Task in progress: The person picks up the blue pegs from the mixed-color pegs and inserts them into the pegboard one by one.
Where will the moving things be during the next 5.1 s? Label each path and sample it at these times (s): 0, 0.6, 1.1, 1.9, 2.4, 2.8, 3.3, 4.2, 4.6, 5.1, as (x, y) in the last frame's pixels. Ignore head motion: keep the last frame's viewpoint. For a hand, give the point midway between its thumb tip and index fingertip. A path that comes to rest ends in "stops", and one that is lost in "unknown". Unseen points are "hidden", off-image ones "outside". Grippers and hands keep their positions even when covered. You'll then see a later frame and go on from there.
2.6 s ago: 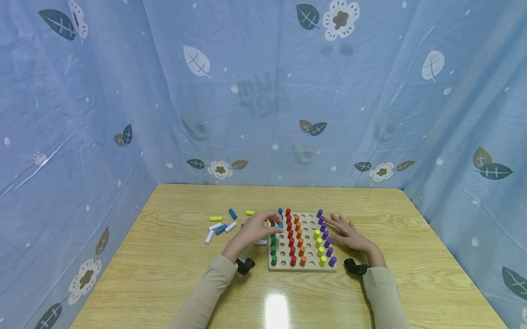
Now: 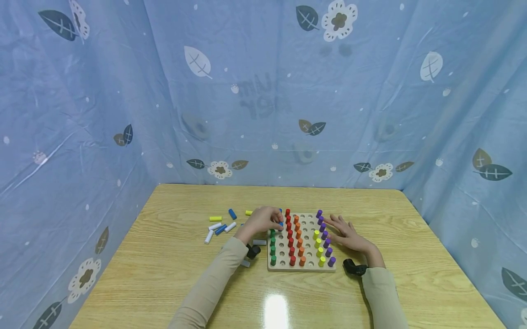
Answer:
left hand: (284, 227) (280, 223) (274, 220) (261, 217) (252, 216) (245, 215) (240, 216) (235, 219) (236, 217) (240, 212)

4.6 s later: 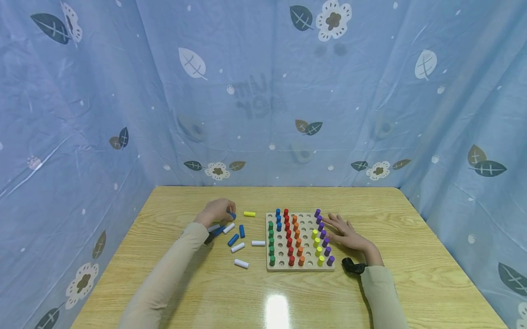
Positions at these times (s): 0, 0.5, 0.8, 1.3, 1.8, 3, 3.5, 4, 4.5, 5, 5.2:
blue wooden peg: (232, 215) (236, 210) (238, 210) (240, 212) (244, 213) (258, 218) (264, 219) (270, 219) (276, 220) (278, 225) (279, 227)
left hand: (234, 218) (238, 213) (241, 213) (243, 214) (246, 215) (260, 221) (266, 222) (273, 222) (278, 222) (282, 228) (282, 230)

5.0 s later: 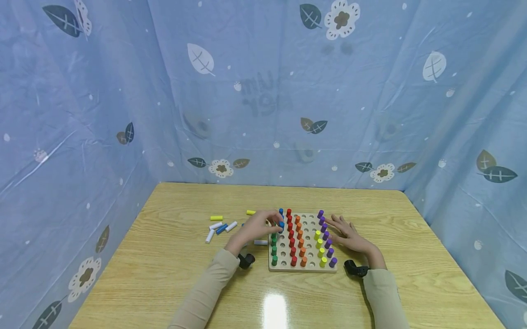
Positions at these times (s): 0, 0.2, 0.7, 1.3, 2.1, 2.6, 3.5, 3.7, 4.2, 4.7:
blue wooden peg: (281, 224) (282, 226) (282, 229) (282, 231) stops
left hand: (284, 228) (285, 230) (284, 233) (285, 235) (284, 234) (280, 228) (263, 224) (259, 223) (250, 227) (248, 232)

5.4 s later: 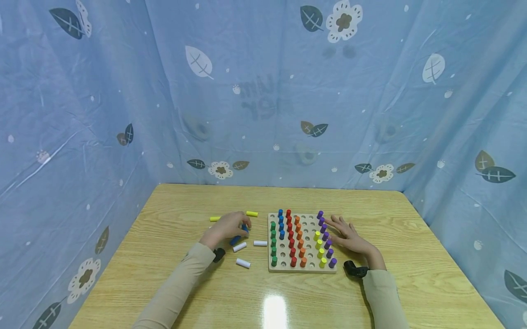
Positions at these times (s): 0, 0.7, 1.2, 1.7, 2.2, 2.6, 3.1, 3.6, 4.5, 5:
blue wooden peg: (245, 228) (247, 227) (248, 228) (249, 228) (250, 228) (251, 227) (253, 227) (255, 227) (262, 227) (268, 228)
left hand: (251, 234) (254, 235) (254, 235) (254, 236) (252, 233) (254, 229) (257, 230) (258, 231) (266, 231) (271, 232)

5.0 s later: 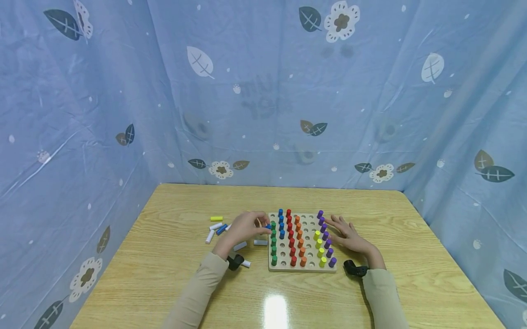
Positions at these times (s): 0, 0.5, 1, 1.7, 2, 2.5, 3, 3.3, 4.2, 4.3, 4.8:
blue wooden peg: (268, 227) (273, 227) (277, 228) (281, 233) (281, 232) (282, 235) (282, 240) stops
left hand: (271, 231) (276, 231) (280, 232) (284, 237) (285, 237) (286, 240) (286, 244) (286, 244) (284, 241) (283, 241) (275, 236)

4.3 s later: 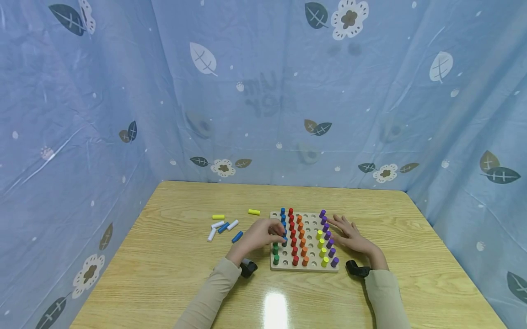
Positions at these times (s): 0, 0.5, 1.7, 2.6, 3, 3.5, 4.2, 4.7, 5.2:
left hand: (286, 239) (277, 235) (255, 232) (237, 231) (232, 230) (231, 231) (230, 230) (231, 226) (235, 224)

